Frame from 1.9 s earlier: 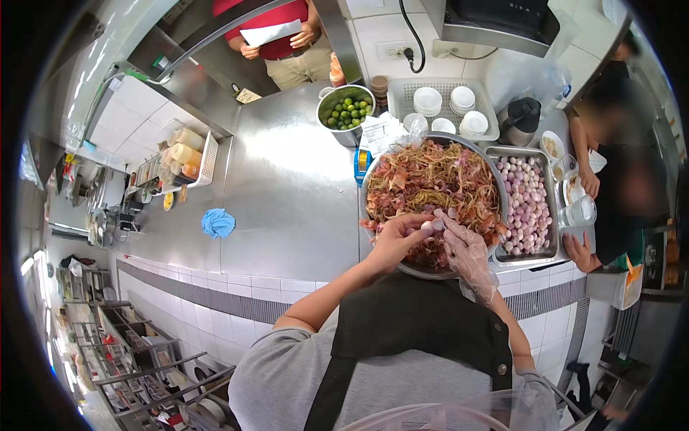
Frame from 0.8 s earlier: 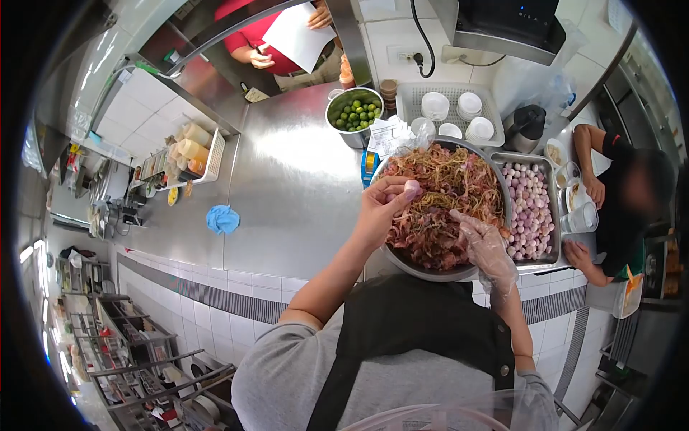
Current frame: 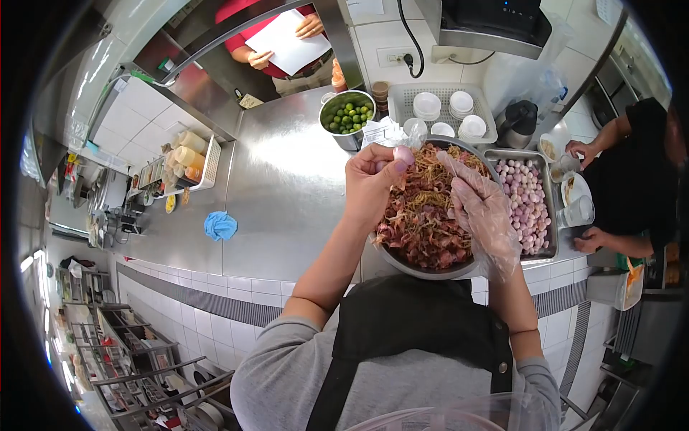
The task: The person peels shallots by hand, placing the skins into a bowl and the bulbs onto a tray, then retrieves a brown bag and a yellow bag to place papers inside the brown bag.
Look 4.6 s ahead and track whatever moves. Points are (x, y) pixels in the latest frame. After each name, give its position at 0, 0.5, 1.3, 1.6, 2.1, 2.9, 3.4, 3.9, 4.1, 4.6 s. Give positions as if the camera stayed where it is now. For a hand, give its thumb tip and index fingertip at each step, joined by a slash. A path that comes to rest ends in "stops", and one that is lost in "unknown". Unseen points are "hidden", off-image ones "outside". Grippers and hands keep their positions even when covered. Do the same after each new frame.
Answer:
peeled pale shallot: (403, 155) (402, 148) (408, 170) (411, 184) (432, 198) (479, 193) hidden hidden hidden hidden
small purple shallot: (381, 166) (382, 170) (383, 177) (385, 192) (411, 192) (450, 193) (433, 221) (419, 244) (399, 259) (283, 333)
small paring knife: (449, 167) (446, 162) (426, 181) (428, 193) (456, 228) (441, 234) (483, 251) (441, 239) hidden hidden
left hand: (404, 159)/(400, 152) (398, 149)/(399, 144) (410, 172)/(407, 159) (413, 188)/(409, 177) (428, 200)/(432, 186) (479, 195)/(474, 187) (481, 199)/(497, 192) (415, 244)/(413, 234) (393, 264)/(393, 249) (280, 337)/(280, 324)
right hand: (455, 182)/(446, 156) (452, 177)/(441, 152) (425, 189)/(419, 153) (429, 201)/(418, 176) (456, 211)/(443, 189) (447, 250)/(441, 225) (485, 261)/(483, 241) (454, 242)/(442, 225) (426, 251)/(414, 237) (334, 288)/(327, 273)

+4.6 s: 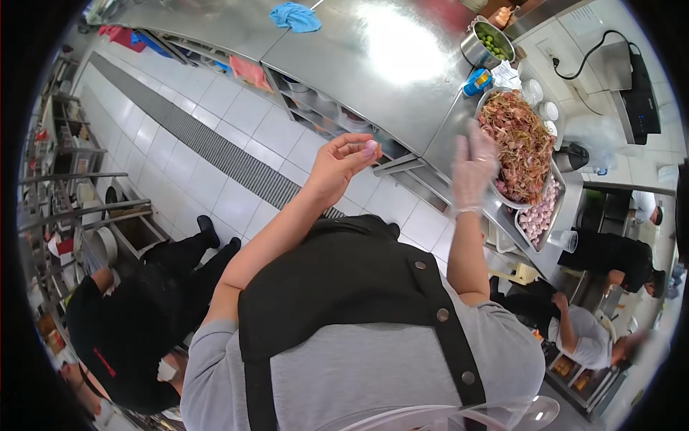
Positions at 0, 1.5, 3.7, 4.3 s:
left hand: (369, 147)/(371, 133) (126, 108)/(128, 114) (147, 37)/(137, 36) (175, 35)/(180, 33)
right hand: (461, 137)/(472, 121) (141, 67)/(142, 65) (201, 9)/(204, 7) (212, 12)/(216, 10)

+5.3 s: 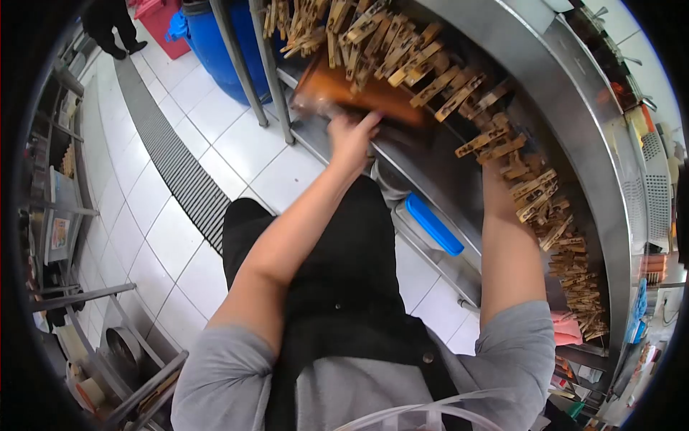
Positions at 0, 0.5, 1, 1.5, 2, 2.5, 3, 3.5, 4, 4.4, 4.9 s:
brown plastic document bag: (361, 97) (301, 137) (274, 145) (198, 257) hidden hidden (635, 378) (650, 317) (660, 293) (652, 261) (654, 269)
left hand: (374, 109)/(370, 103) (261, 170)/(260, 159) (240, 175)/(236, 162) (152, 311)/(150, 279) unknown

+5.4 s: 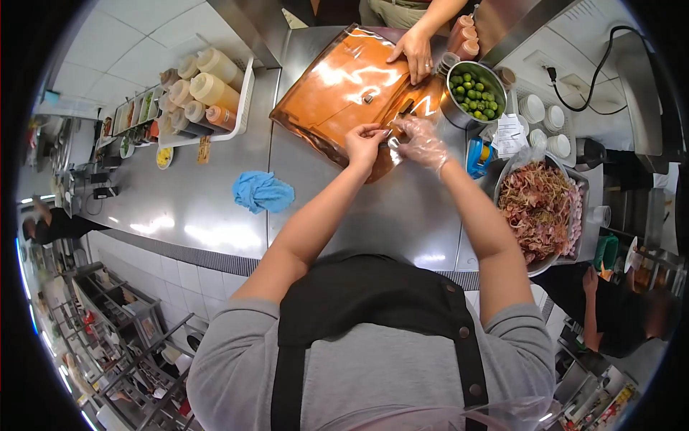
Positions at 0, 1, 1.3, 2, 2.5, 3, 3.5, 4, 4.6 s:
brown plastic document bag: (350, 99) (334, 86) (331, 86) (322, 84) (324, 84) (331, 87) (334, 85) (332, 86) (323, 84)
left hand: (385, 128)/(381, 124) (347, 106)/(343, 105) (356, 109)/(352, 107) (372, 167)/(359, 151) (345, 197)/(336, 177) (332, 194)/(321, 174) (272, 202)/(259, 188) (338, 138)/(327, 126) (307, 159)/(297, 144)
right hand: (394, 144)/(396, 125) (366, 111)/(361, 108) (371, 129)/(364, 121) (363, 140)/(376, 100) (383, 119)/(391, 108) (385, 127)/(380, 110) (379, 135)/(379, 118) (371, 110)/(369, 109) (373, 115)/(372, 101)

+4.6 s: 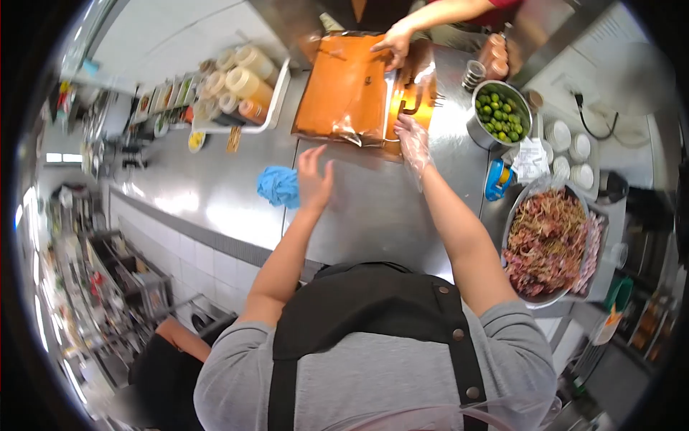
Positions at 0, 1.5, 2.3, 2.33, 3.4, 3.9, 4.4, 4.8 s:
brown plastic document bag: (353, 91) hidden hidden hidden hidden hidden hidden (355, 116)
yellow plastic document bag: hidden hidden (181, 163) (181, 162) (186, 186) (184, 204) (180, 237) (165, 254)
left hand: (328, 161)/(320, 145) (228, 277)/(237, 276) (192, 176)/(196, 174) (190, 175)/(195, 173) (188, 190)/(190, 192) (186, 213)/(190, 212) (180, 248)/(183, 248) (165, 265)/(164, 262)
right hand: (399, 126)/(399, 112) (170, 221)/(160, 211) (172, 209)/(157, 200) (172, 208)/(157, 199) (173, 208)/(158, 199) (172, 207)/(156, 200) (167, 210)/(155, 202) (163, 214)/(149, 205)

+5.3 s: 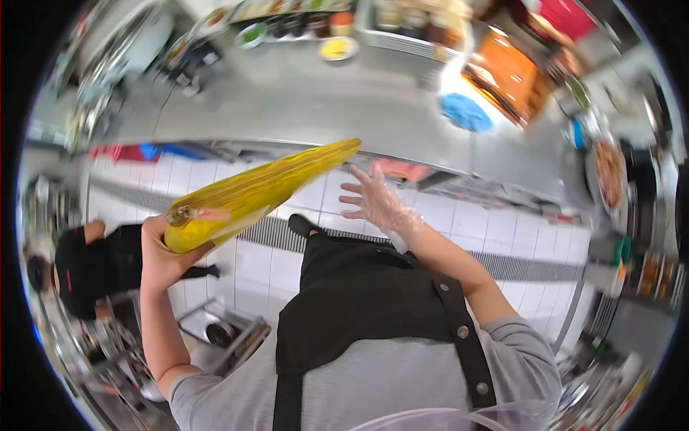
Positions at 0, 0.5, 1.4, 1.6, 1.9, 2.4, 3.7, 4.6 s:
yellow plastic document bag: (256, 196) (512, 187) (492, 135) (498, 134) (506, 121) (438, 130) (512, 110) (512, 110)
left hand: (211, 241)/(205, 221) (450, 157)/(480, 160) (427, 101)/(430, 77) (426, 104)/(415, 96) (440, 102)/(436, 113) (416, 100)/(382, 98) (521, 71)/(522, 69) (531, 89)/(524, 66)
right hand: (375, 165)/(353, 167) (546, 195)/(532, 170) (528, 158)/(522, 149) (531, 152)/(522, 145) (540, 134)/(537, 117) (531, 124)/(520, 108) (533, 90)/(529, 84) (534, 92)/(534, 85)

